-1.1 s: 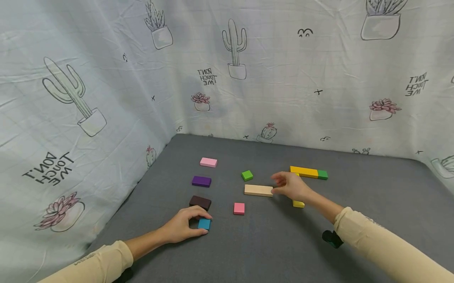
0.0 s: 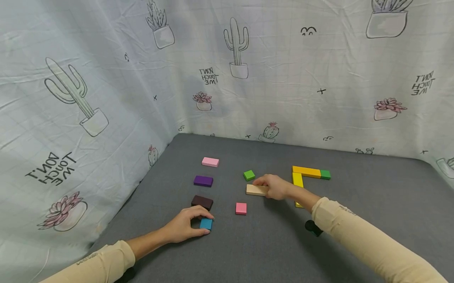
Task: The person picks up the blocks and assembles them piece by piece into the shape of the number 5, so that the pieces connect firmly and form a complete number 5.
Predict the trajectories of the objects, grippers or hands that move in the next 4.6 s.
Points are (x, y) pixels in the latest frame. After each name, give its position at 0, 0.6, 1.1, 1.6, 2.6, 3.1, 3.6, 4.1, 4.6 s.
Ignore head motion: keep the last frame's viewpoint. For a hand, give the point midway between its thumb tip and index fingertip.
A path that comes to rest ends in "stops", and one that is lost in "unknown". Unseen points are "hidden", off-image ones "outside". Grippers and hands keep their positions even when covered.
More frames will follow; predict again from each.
long beige wooden block: (260, 190) (259, 191) (267, 185) (288, 184) (319, 195) (323, 203) stops
right hand: (258, 191) (258, 192) (266, 187) (288, 187) (319, 199) (323, 205) (322, 204) (320, 204) (315, 197)

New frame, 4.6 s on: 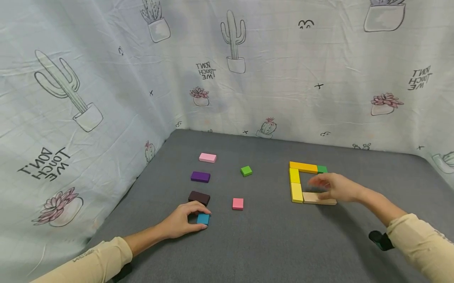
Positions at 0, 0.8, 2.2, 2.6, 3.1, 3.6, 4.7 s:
small light green square block: (246, 171) (246, 171) (245, 171) (246, 171) (245, 170) (248, 171) (276, 164)
right hand: (312, 192) (279, 172) (244, 171) (241, 171) (239, 171) (243, 173) (272, 165)

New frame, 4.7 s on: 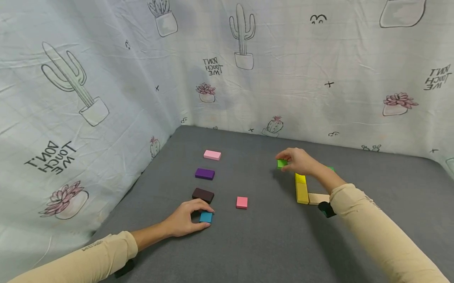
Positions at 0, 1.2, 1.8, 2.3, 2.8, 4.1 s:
small light green square block: (282, 164) (345, 185) (352, 198) (351, 205) (350, 204) (350, 201)
right hand: (278, 165) (340, 186) (346, 201) (347, 208) (346, 208) (344, 203)

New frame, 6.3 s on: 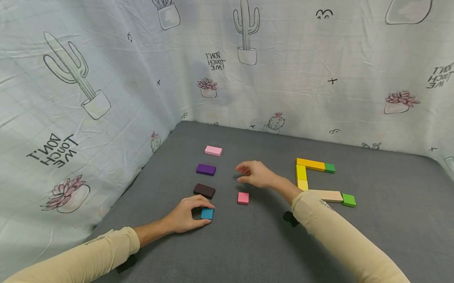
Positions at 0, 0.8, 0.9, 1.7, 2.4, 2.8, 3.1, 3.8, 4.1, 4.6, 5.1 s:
dark brown rectangular block: (204, 191) (204, 191) (203, 190) (209, 182) (258, 171) (279, 168) (291, 170) (339, 181) (352, 192) (356, 214) (354, 215)
right hand: (235, 176) (204, 187) (201, 189) (205, 182) (255, 168) (278, 165) (291, 166) (342, 177) (356, 189) (359, 213) (357, 215)

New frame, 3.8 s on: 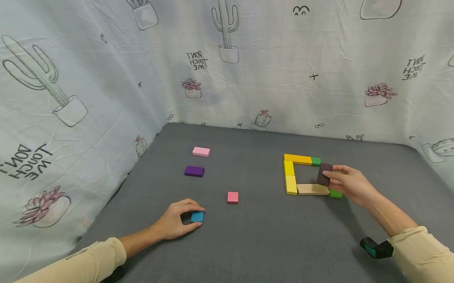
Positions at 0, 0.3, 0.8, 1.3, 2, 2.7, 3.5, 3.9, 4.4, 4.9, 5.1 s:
dark brown rectangular block: (324, 175) (336, 184) (341, 205) (339, 207) (336, 206) (336, 206) (332, 206) stops
right hand: (326, 170) (340, 181) (344, 204) (342, 207) (340, 206) (341, 204) (320, 172) (279, 165) (253, 161) (231, 159) (222, 161)

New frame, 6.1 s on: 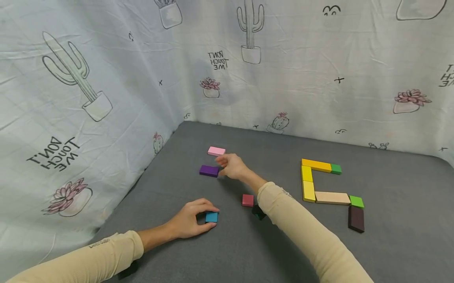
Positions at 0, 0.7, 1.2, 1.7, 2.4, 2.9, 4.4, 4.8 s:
purple rectangular block: (209, 171) (205, 170) (209, 171) (228, 164) (256, 163) (285, 173) (322, 224) (339, 236)
right hand: (215, 168) (203, 169) (209, 170) (226, 165) (255, 163) (286, 171) (321, 219) (340, 235)

